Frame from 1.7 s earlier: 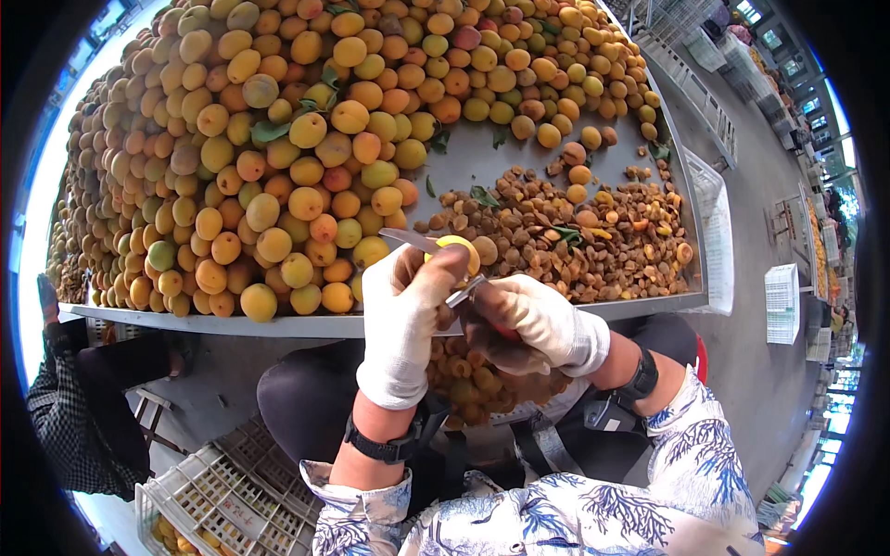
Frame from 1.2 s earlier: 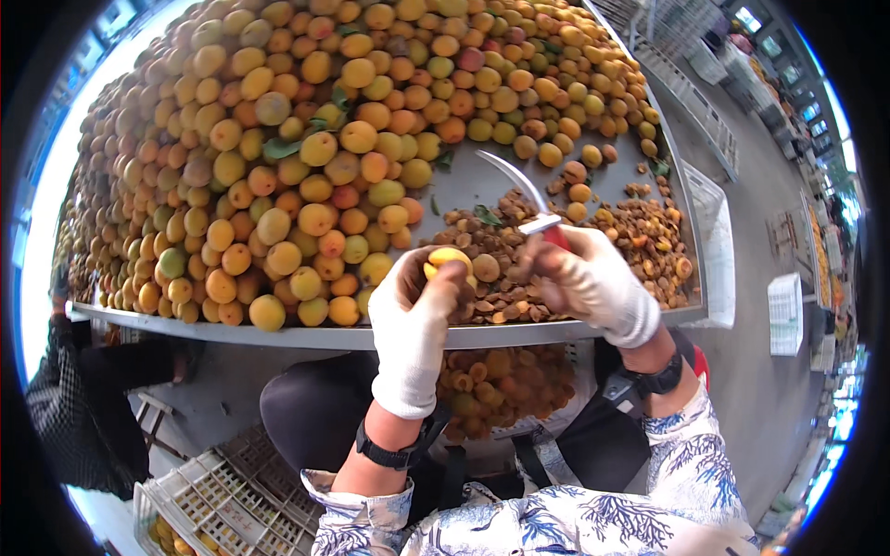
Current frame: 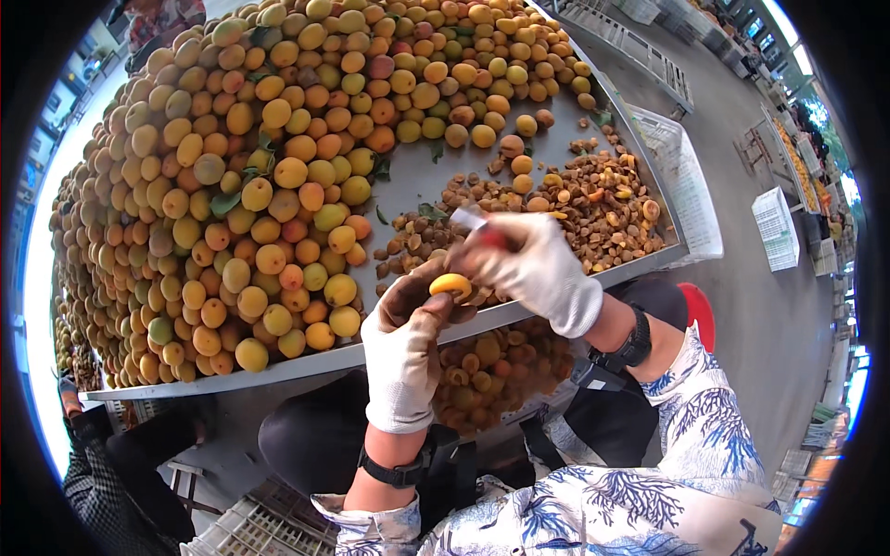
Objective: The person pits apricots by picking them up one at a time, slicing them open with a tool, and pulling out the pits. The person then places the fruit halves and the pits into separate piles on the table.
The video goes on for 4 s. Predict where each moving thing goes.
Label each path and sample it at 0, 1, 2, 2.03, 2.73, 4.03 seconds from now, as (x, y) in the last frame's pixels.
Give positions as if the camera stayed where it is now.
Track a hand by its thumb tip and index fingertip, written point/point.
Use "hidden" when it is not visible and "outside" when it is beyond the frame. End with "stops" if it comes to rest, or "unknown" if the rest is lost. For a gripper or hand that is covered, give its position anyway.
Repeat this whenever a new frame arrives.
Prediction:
red-handled curved pitting knife: (478, 227) (565, 279) (519, 295) (519, 289) (537, 213) (534, 184)
yellow-orange apricot: (449, 288) (426, 267) (429, 293) (428, 296) (443, 298) (441, 288)
left hand: (444, 301)/(439, 264) (428, 283)/(417, 252) (432, 305)/(425, 282) (432, 306)/(426, 283) (444, 312)/(440, 284) (431, 288)/(430, 270)
right hand: (464, 251)/(461, 256) (478, 287)/(469, 266) (466, 302)/(453, 286) (468, 300)/(454, 282) (478, 253)/(472, 256) (504, 179)/(489, 203)

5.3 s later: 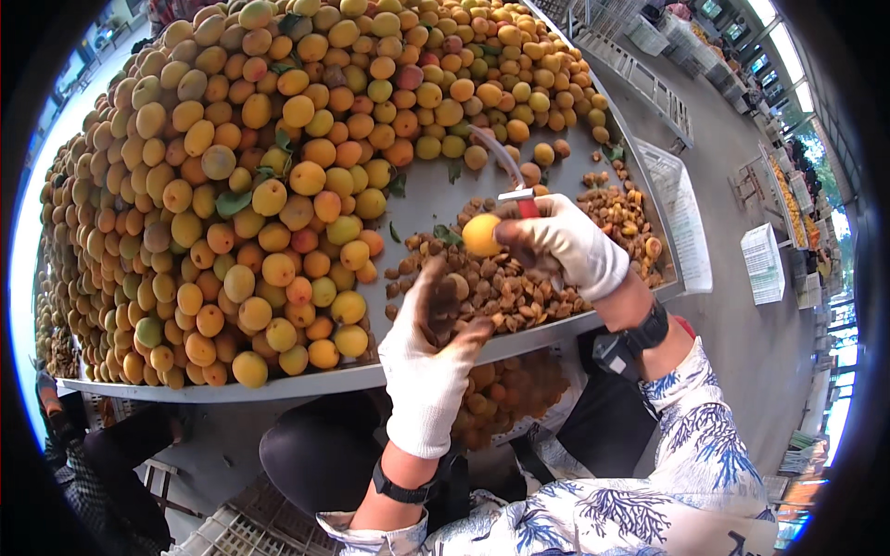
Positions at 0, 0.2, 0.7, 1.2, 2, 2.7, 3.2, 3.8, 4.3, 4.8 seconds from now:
red-handled curved pitting knife: (519, 195) (504, 256) (512, 276) (492, 302) (483, 330) (458, 326) (439, 313) (444, 308) (436, 313) (437, 319)
yellow apricot: (483, 235) (467, 296) (467, 307) (437, 309) (432, 332) (428, 312) (414, 308) (413, 292) (416, 292) (391, 293)
left hand: (483, 325)/(448, 269) (480, 323)/(452, 268) (473, 326)/(444, 271) (460, 328)/(419, 270) (447, 349)/(412, 290) (428, 314)/(412, 277) (412, 303)/(412, 280) (377, 287)/(412, 273) (391, 285)/(428, 274) (373, 290)/(408, 269)
right hand: (501, 231)/(494, 235) (483, 303)/(474, 289) (487, 321)/(467, 282) (496, 319)/(505, 305) (490, 353)/(498, 338) (455, 345)/(468, 333) (439, 340)/(438, 344) (434, 331)/(436, 326) (429, 331)/(431, 337) (444, 340)/(438, 356)

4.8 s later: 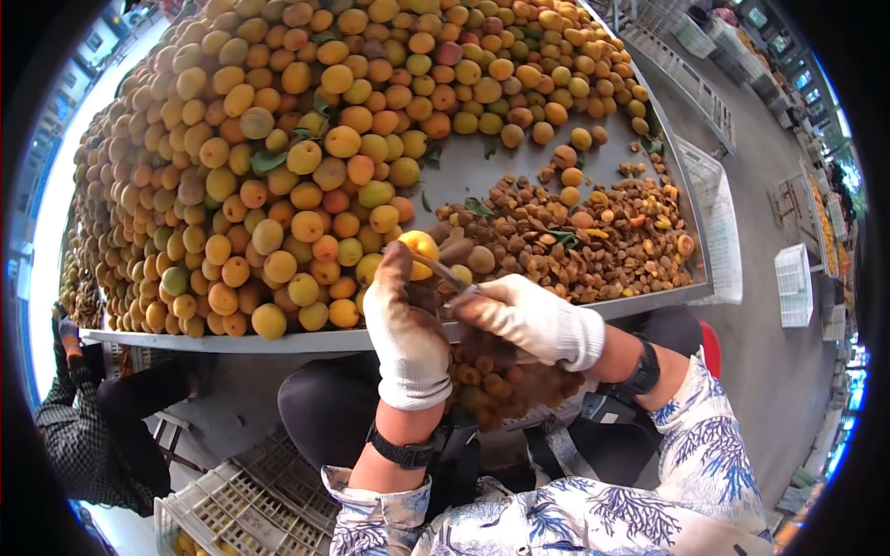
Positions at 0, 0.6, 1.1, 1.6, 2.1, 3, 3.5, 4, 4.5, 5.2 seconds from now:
red-handled curved pitting knife: (459, 285) (532, 199) (546, 251) (629, 244) (592, 295) (582, 258) (572, 254) (524, 261) (559, 232) (532, 266)
yellow apricot: (416, 254) (501, 251) (506, 287) (468, 262) (452, 250) (454, 265) (454, 274) (462, 273) (488, 290) (479, 284)
left hand: (397, 249)/(436, 233) (474, 293)/(493, 273) (508, 296)/(514, 265) (460, 272)/(472, 248) (446, 258)/(447, 242) (424, 250)/(459, 235) (429, 265)/(454, 254) (432, 250)/(463, 251) (466, 266)/(493, 272) (459, 265)/(491, 269)
right hand: (463, 305)/(456, 324) (511, 250)/(497, 249) (526, 286)/(510, 274) (591, 243)/(550, 210) (514, 280)/(520, 257) (513, 260)/(508, 246) (515, 259)/(500, 258) (531, 225)/(513, 242) (497, 262)/(494, 237) (501, 274)/(491, 247)

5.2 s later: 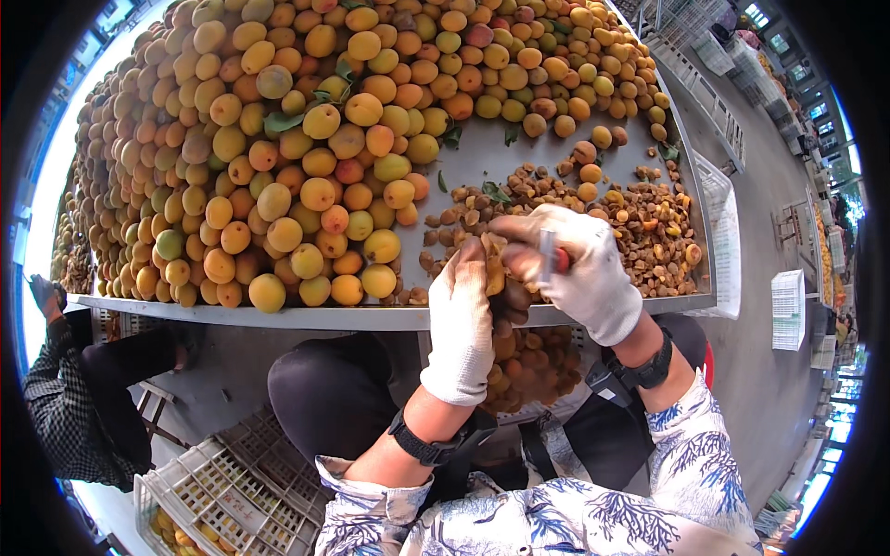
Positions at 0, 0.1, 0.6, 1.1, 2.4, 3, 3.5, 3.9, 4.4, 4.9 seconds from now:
red-handled curved pitting knife: (549, 257) (500, 253) (575, 194) (408, 284) (550, 253) (527, 287) (526, 291) (511, 259) (535, 224) (514, 202)
yellow-green apricot: (381, 246) (381, 246) (381, 246) (388, 244) (471, 263) (461, 284) (464, 283) (467, 240) (488, 208) (482, 199)
left hand: (474, 250)/(504, 257) (475, 250)/(505, 260) (565, 369)/(566, 335) (530, 363)/(518, 351) (492, 282)/(465, 237) (476, 310)/(464, 262) (472, 308)/(464, 260) (461, 253)/(461, 214) (501, 214)/(494, 186) (510, 198)/(494, 190)
right hand: (517, 262)/(509, 234) (512, 273)/(504, 241) (540, 208)/(532, 205) (428, 284)/(394, 270) (537, 275)/(539, 253) (521, 312)/(531, 284) (514, 312)/(526, 290) (493, 282)/(499, 265) (527, 249)/(525, 223) (492, 236)/(495, 215)

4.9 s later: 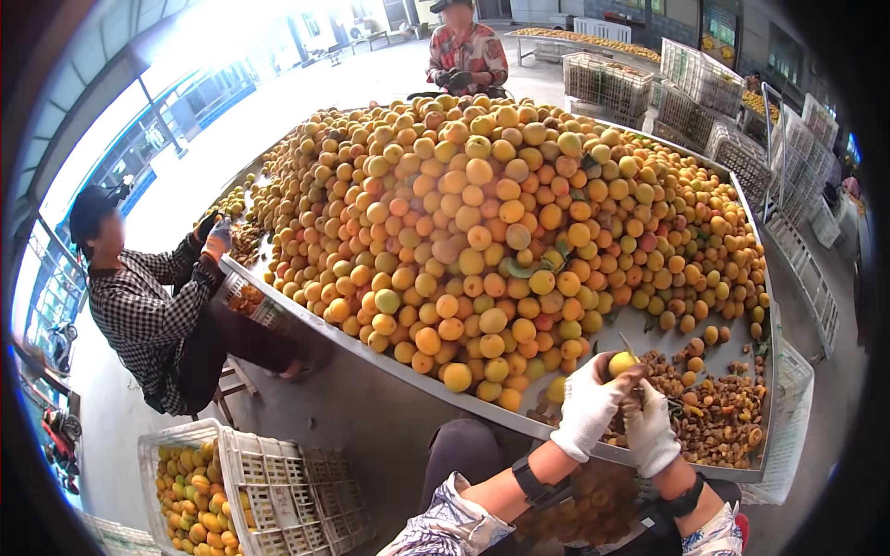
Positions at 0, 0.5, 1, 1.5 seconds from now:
red-handled curved pitting knife: (640, 373) (629, 370) (628, 383) (620, 386)
yellow-green apricot: (623, 366) (614, 349) (625, 364) (614, 367)
left hand: (640, 369)/(631, 362) (621, 349)/(623, 352) (625, 352)/(631, 362) (612, 354)/(620, 367)
right hand: (620, 391)/(624, 378) (615, 388)/(614, 383) (615, 390)/(603, 394) (609, 392)/(599, 400)

